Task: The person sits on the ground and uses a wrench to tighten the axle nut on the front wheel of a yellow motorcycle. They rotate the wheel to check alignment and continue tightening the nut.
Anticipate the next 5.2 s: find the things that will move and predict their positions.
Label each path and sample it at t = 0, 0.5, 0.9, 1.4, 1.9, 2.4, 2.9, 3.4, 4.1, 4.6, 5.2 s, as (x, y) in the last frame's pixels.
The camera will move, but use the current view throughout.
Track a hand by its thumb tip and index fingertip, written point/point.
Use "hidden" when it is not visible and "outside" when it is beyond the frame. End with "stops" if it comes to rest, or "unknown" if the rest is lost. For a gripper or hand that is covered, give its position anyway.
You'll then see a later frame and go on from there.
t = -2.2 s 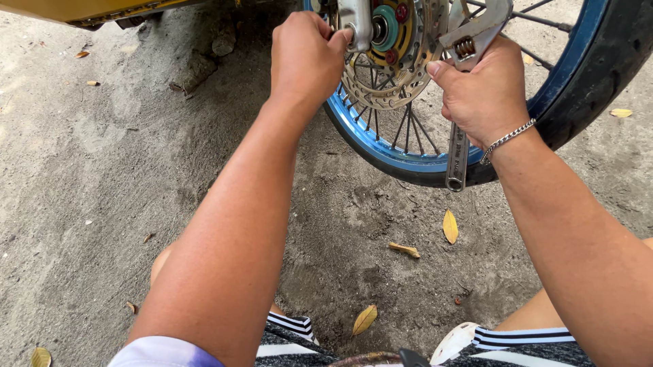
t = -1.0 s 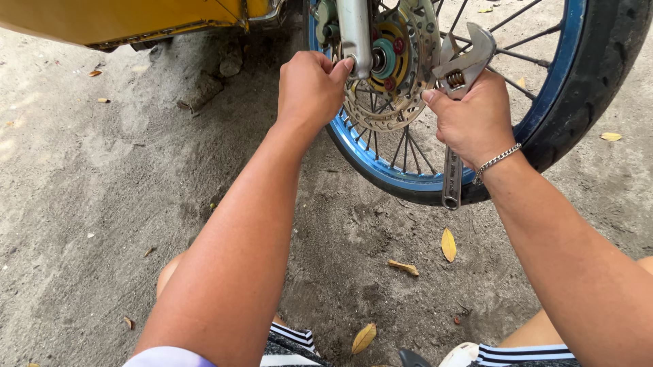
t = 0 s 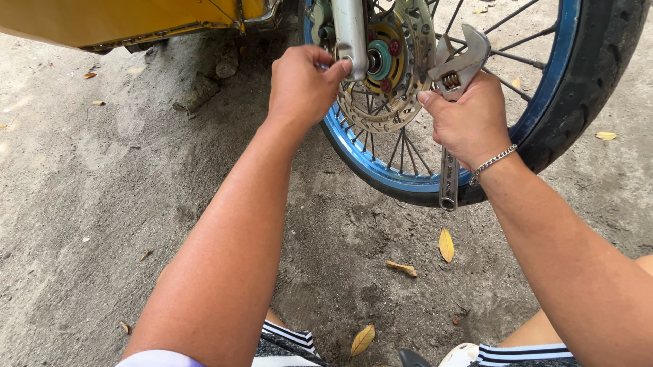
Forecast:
left hand: (346, 68)/(335, 70) (346, 67)/(332, 67) (345, 67)/(331, 64) (345, 64)/(334, 79) (345, 56)/(331, 65) (344, 52)/(334, 78) (344, 54)/(333, 76) (345, 57)/(332, 64) (347, 71)/(330, 70) stops

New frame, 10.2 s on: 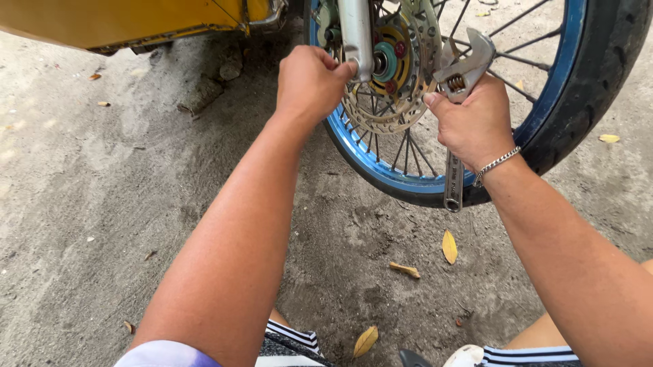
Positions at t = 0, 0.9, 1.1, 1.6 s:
silver adjustable wrench: (457, 109) (448, 79) (426, 44) (425, 30)
right hand: (425, 94)/(431, 99) (417, 56)/(421, 53) (406, 39)/(415, 35) (404, 33)/(411, 33)

